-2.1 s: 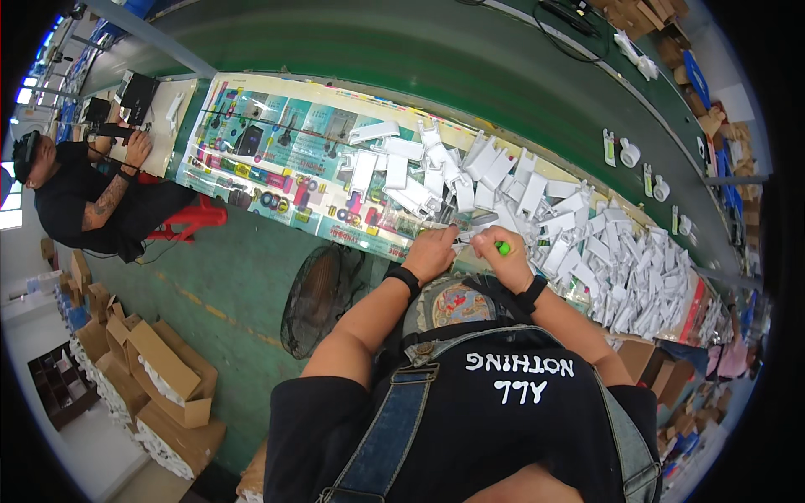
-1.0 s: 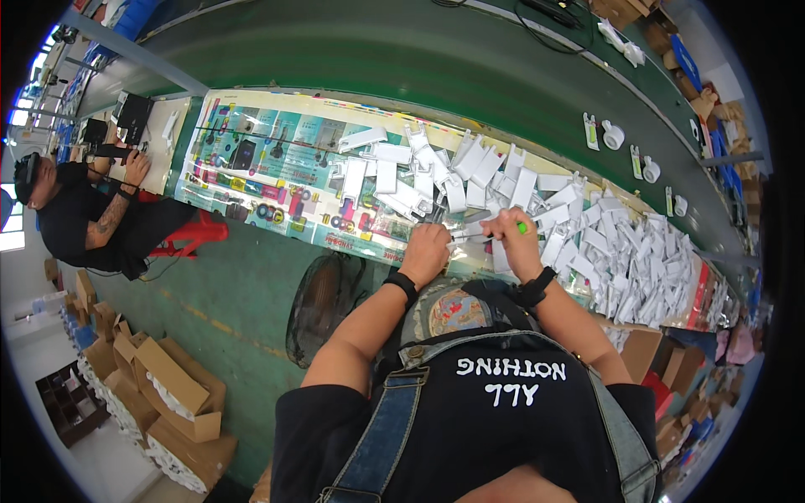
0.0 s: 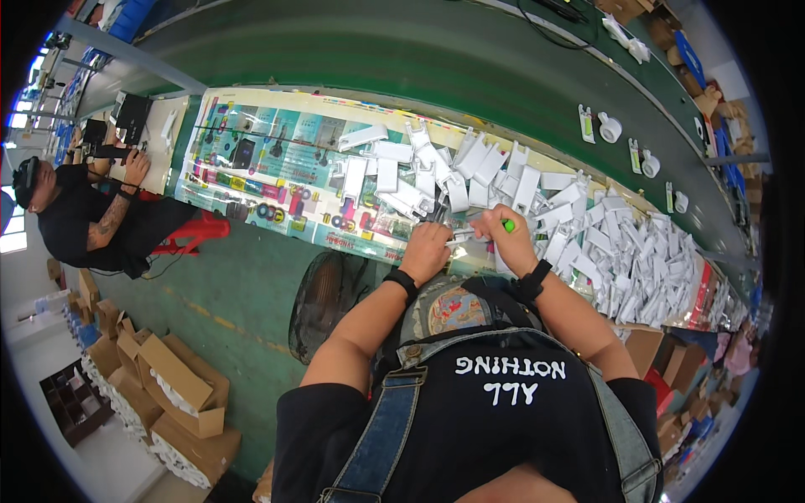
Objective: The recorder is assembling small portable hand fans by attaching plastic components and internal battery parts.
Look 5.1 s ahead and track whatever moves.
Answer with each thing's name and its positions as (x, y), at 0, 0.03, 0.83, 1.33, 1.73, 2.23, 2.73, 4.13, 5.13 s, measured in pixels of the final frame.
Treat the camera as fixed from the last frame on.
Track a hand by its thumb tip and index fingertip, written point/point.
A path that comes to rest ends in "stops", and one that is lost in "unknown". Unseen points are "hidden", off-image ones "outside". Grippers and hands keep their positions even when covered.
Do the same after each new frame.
white portable hand fan: (460, 234) (461, 234) (459, 233) (458, 232) (454, 233) (455, 234) (455, 233) (412, 44) (376, 32)
white portable hand fan: (605, 126) (605, 126) (605, 126) (605, 126) (605, 126) (605, 126) (605, 126) (605, 126) (555, 81)
left hand: (446, 248)/(448, 238) (446, 248)/(448, 238) (446, 243)/(452, 230) (446, 244)/(451, 232) (446, 243)/(449, 226) (447, 242)/(450, 225) (447, 242)/(450, 229) (402, 74)/(396, 62) (469, 221)/(478, 206)
right hand: (485, 212)/(492, 229) (485, 212)/(491, 229) (467, 243)/(463, 226) (461, 242)/(462, 227) (461, 241)/(460, 227) (460, 240)/(457, 227) (460, 240)/(457, 228) (447, 267)/(442, 269) (524, 117)/(543, 114)

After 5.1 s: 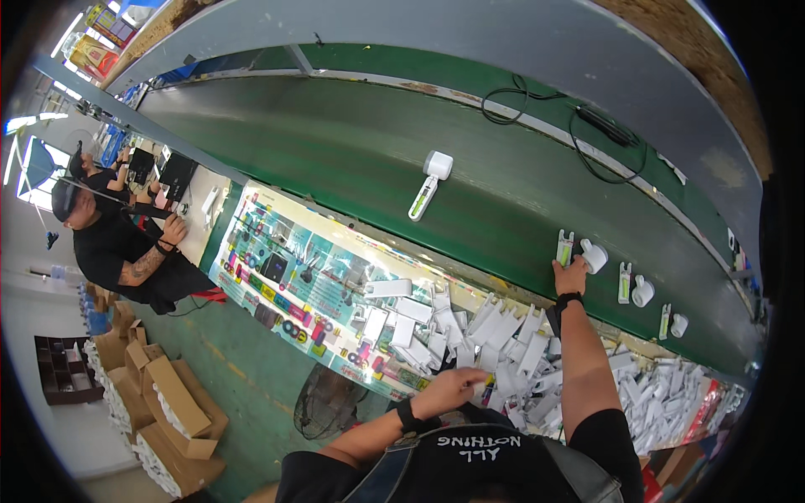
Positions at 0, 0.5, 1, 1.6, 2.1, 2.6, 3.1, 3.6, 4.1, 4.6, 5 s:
white portable hand fan: (587, 254) (513, 328) (494, 435) (481, 448) (519, 469) (522, 473) (526, 467) (524, 471) stops
left hand: (468, 382)/(480, 370) (488, 337)/(499, 324) (498, 393)/(510, 394) (464, 410)/(484, 402) (492, 430)/(501, 432) (502, 437)/(508, 437) (497, 448)/(504, 440) (499, 450)/(502, 441) (494, 447)/(494, 430) (477, 454)/(482, 436) (481, 453)/(486, 437)
right hand: (555, 261)/(575, 257) (517, 356)/(516, 350) (511, 411)/(533, 380) (516, 437)/(536, 405) (546, 429)/(555, 427) (541, 461)/(551, 429) (542, 451)/(557, 423) (545, 453)/(555, 434) (527, 468)/(534, 434) (505, 461)/(513, 426) (506, 456)/(516, 422)

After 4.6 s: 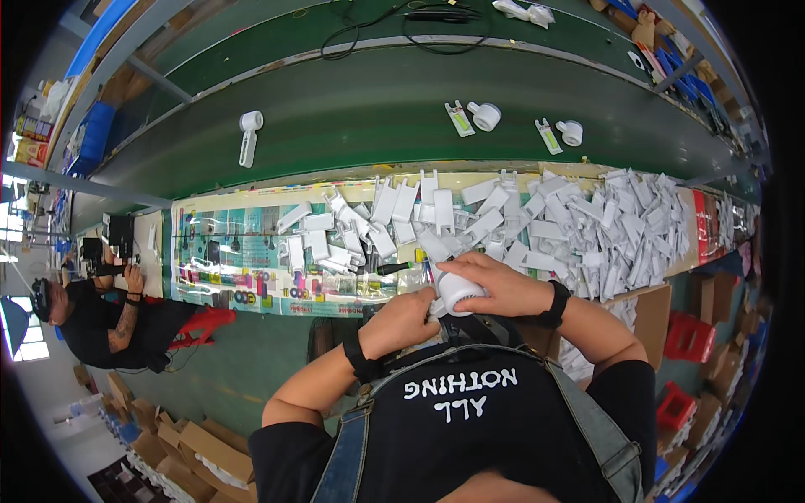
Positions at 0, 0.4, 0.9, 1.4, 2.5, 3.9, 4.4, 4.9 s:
white portable hand fan: (448, 297) (448, 289) (405, 225) (398, 218) (391, 224) (319, 128) (318, 106) (284, 123)
white portable hand fan: (479, 114) (479, 114) (479, 114) (479, 114) (479, 114) (479, 114) (386, 85) (346, 156)
white plastic handle cover: hidden hidden (503, 235) (478, 213) (419, 224) hidden hidden hidden
left hand: (435, 322)/(430, 302) (433, 315)/(432, 299) (403, 233)/(418, 218) (400, 230)/(410, 211) (400, 230)/(394, 210) (326, 143)/(321, 139) (337, 139)/(329, 129) (392, 203)/(433, 201)
right hand: (460, 311)/(441, 267) (459, 306)/(445, 264) (493, 242)/(510, 233) (471, 233)/(468, 191) (418, 248)/(408, 202) (443, 165)/(446, 152) (430, 140)/(433, 111) (465, 226)/(461, 170)

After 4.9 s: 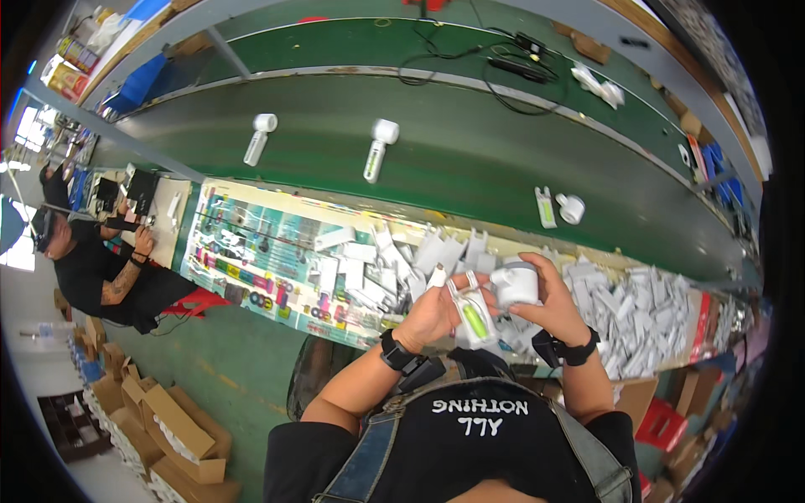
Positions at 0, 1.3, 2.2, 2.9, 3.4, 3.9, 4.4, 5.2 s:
white portable hand fan: (497, 293) (539, 408) (518, 376) (516, 362) (561, 410) (554, 368) (495, 287) (406, 128)
white portable hand fan: (565, 206) (565, 206) (565, 206) (565, 206) (565, 206) (565, 206) (565, 206) (508, 190)
white plastic handle cover: hidden hidden hidden (505, 338) (478, 321) (462, 309) (457, 300) hidden
left hand: (451, 271)/(488, 278) (477, 372)/(476, 350) (453, 312)/(469, 300) (444, 303)/(458, 286) (447, 311)/(455, 286) (431, 297)/(434, 272) (445, 278)/(453, 269) (409, 165)/(394, 147)
right hand: (512, 311)/(522, 257) (516, 374)/(509, 332) (488, 348)/(490, 344) (505, 347)/(513, 317) (480, 338)/(491, 305) (484, 329)/(489, 323) (461, 325)/(472, 322) (512, 215)/(523, 188)

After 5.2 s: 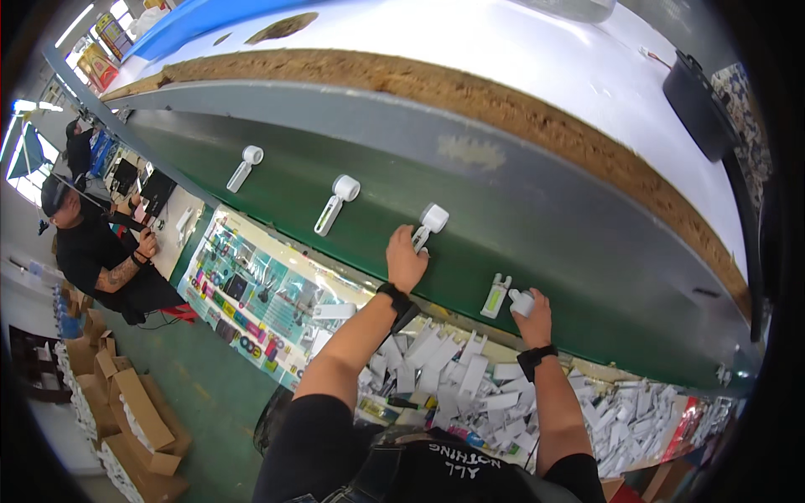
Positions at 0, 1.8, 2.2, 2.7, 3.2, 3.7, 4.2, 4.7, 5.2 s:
white portable hand fan: (426, 229) (392, 263) stops
white portable hand fan: (517, 299) outside outside outside (463, 475) (448, 445) (456, 442) (454, 441) (459, 465)
white plastic handle cover: hidden hidden hidden hidden hidden (509, 410) (467, 493) (472, 451) (465, 437)
left hand: (423, 247)/(411, 226) (447, 471)/(458, 461) (446, 472)/(451, 453) (438, 477)/(438, 461) (444, 434)/(456, 429) (433, 410)/(448, 398) (439, 408)/(457, 396) (436, 408)/(453, 393) (436, 418)/(447, 396)
right hand: (516, 315)/(533, 289) (500, 466)/(507, 455) (486, 487)/(491, 468) (466, 487)/(473, 455) (496, 423)/(498, 413) (514, 416)/(523, 401) (467, 494)/(451, 488) (464, 456)/(487, 426) (448, 447)/(476, 421)

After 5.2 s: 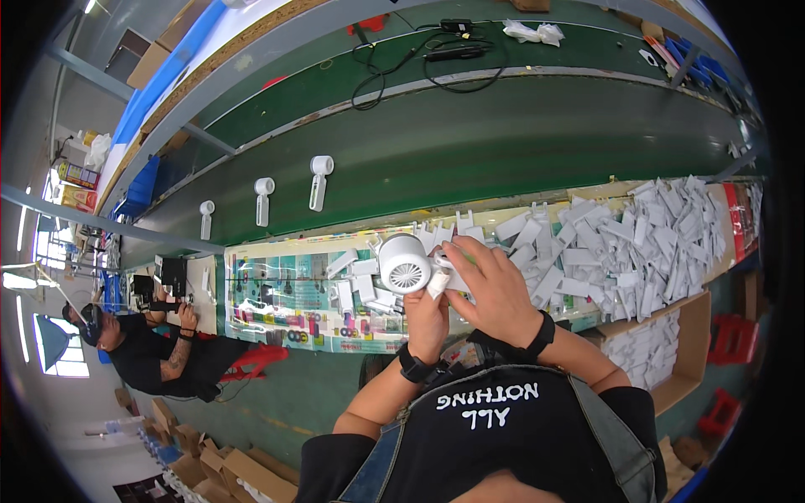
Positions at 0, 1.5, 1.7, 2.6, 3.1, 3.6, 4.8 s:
white portable hand fan: (429, 273) (391, 167) (382, 160) (370, 167) (370, 167) (360, 164) (356, 168)
left hand: (433, 277)/(433, 255) (391, 172)/(383, 166) (384, 168)/(378, 161) (424, 355)/(425, 347) (423, 343)/(425, 334) (375, 177)/(364, 175) (368, 181)/(358, 183)
right hand: (456, 295)/(451, 249) (497, 304)/(498, 295) (500, 303)/(502, 293) (497, 324)/(496, 315) (497, 334)/(496, 323) (525, 329)/(524, 318) (522, 319)/(523, 309)

